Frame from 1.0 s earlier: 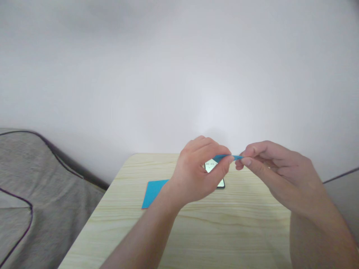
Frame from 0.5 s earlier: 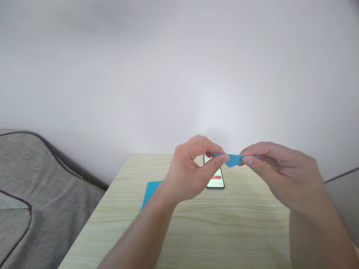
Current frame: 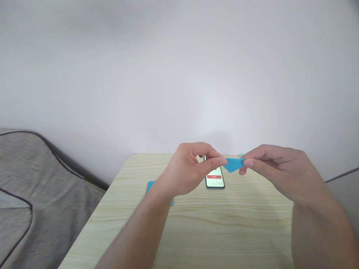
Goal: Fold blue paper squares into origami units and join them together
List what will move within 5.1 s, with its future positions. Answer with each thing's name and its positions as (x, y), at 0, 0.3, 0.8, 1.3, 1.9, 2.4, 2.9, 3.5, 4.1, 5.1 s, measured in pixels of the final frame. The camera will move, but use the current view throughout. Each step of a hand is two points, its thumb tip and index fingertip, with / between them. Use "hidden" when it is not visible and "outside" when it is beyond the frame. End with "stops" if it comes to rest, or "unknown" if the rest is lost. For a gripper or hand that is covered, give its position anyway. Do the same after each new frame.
folded blue origami paper: (232, 164) (230, 164) (227, 160) (228, 159) (226, 152) (229, 156) (233, 155) (236, 158) (239, 163) (245, 168)
left hand: (229, 161)/(225, 167) (226, 157)/(218, 167) (224, 154)/(217, 162) (223, 153)/(222, 154) (224, 153)/(225, 154) (227, 152)/(228, 154) (229, 150)/(229, 148) (231, 152)/(231, 150) (235, 161)/(235, 152) (242, 166)/(250, 155)
right hand: (243, 160)/(243, 166) (242, 163)/(244, 168) (243, 160)/(239, 166) (234, 161)/(231, 161) (232, 155)/(230, 159) (236, 156)/(230, 162) (239, 153)/(230, 157) (243, 154)/(237, 161) (234, 160)/(236, 166) (229, 165)/(231, 166)

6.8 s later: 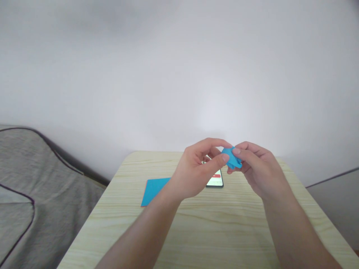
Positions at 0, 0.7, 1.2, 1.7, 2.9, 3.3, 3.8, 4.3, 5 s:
folded blue origami paper: (232, 158) (228, 155) (227, 153) (230, 161) (233, 173) (235, 176) (225, 156) (232, 158) (226, 156)
left hand: (231, 157)/(232, 148) (225, 155)/(224, 148) (219, 150)/(221, 149) (225, 156)/(226, 161) (230, 163)/(229, 169) (233, 167)/(231, 173) (221, 149)/(217, 153) (229, 163)/(233, 159) (223, 160)/(228, 159)
right hand: (233, 149)/(234, 157) (235, 153)/(237, 145) (233, 156)/(239, 141) (228, 161)/(229, 157) (231, 167)/(233, 167) (232, 170)/(232, 169) (227, 161)/(227, 142) (234, 157)/(231, 149) (230, 160)/(231, 154)

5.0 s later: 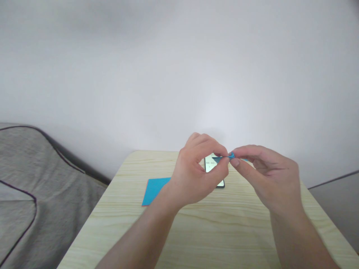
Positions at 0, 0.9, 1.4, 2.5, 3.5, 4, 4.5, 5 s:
folded blue origami paper: (229, 157) (238, 160) (237, 161) (230, 157) (233, 156) (231, 154) (231, 156) (234, 160)
left hand: (226, 160)/(231, 160) (228, 163)/(242, 163) (228, 164)/(241, 163) (231, 155)/(225, 158) (235, 156)/(229, 156) (231, 152)/(225, 155) (226, 156)/(227, 158) (224, 160)/(226, 162)
right hand: (233, 160)/(233, 154) (237, 165)/(247, 160) (240, 166)/(241, 160) (233, 162)/(231, 157) (227, 164)/(223, 166) (222, 166)/(220, 172) (226, 162)/(223, 162) (228, 165)/(227, 162)

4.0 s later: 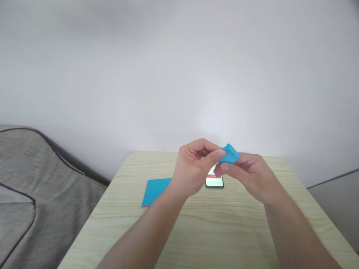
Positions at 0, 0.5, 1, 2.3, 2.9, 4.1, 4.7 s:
folded blue origami paper: (229, 155) (230, 157) (232, 160) (218, 222) (217, 222) stops
left hand: (229, 152)/(223, 156) (225, 157)/(225, 158) (222, 161)/(224, 163) (212, 228)/(216, 225) (215, 230)/(217, 222) (211, 221)/(209, 222) (211, 217)/(208, 219)
right hand: (220, 167)/(218, 172) (224, 163)/(221, 162) (226, 165)/(225, 162) (229, 233)/(221, 225) (225, 231)/(217, 222) (224, 220)/(223, 220) (222, 217)/(225, 221)

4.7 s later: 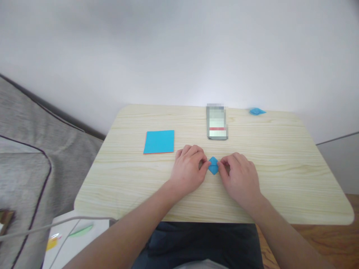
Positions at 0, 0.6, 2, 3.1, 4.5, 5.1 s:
left hand: (209, 163)/(207, 164) (209, 162)/(211, 159) (208, 165)/(208, 159) (208, 165)/(208, 167) (210, 165)/(206, 166) (210, 164)/(215, 163)
right hand: (220, 163)/(223, 166) (223, 165)/(220, 161) (216, 161)/(220, 157) (222, 169)/(218, 168) (218, 163)/(222, 168) (223, 166)/(222, 166)

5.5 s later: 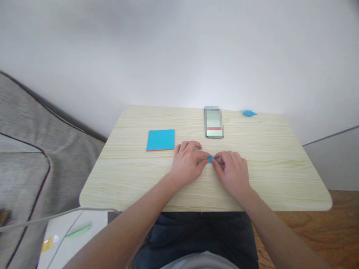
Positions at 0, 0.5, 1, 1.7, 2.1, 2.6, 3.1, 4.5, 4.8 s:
folded blue origami paper: (210, 159) (210, 158) (213, 126) (226, 78) (229, 79) (237, 71) (229, 79) (228, 89) (228, 91)
left hand: (208, 159)/(210, 156) (208, 161)/(211, 157) (214, 126)/(208, 123) (222, 72)/(222, 72) (229, 66)/(227, 69) (237, 63)/(236, 66) (232, 77)/(227, 81) (224, 89)/(229, 92) (224, 88)/(229, 95)
right hand: (214, 160)/(216, 160) (218, 157)/(221, 153) (219, 128)/(217, 122) (232, 79)/(232, 64) (230, 81)/(232, 75) (235, 69)/(240, 71) (232, 83)/(230, 84) (233, 87)/(232, 88) (233, 89)/(233, 89)

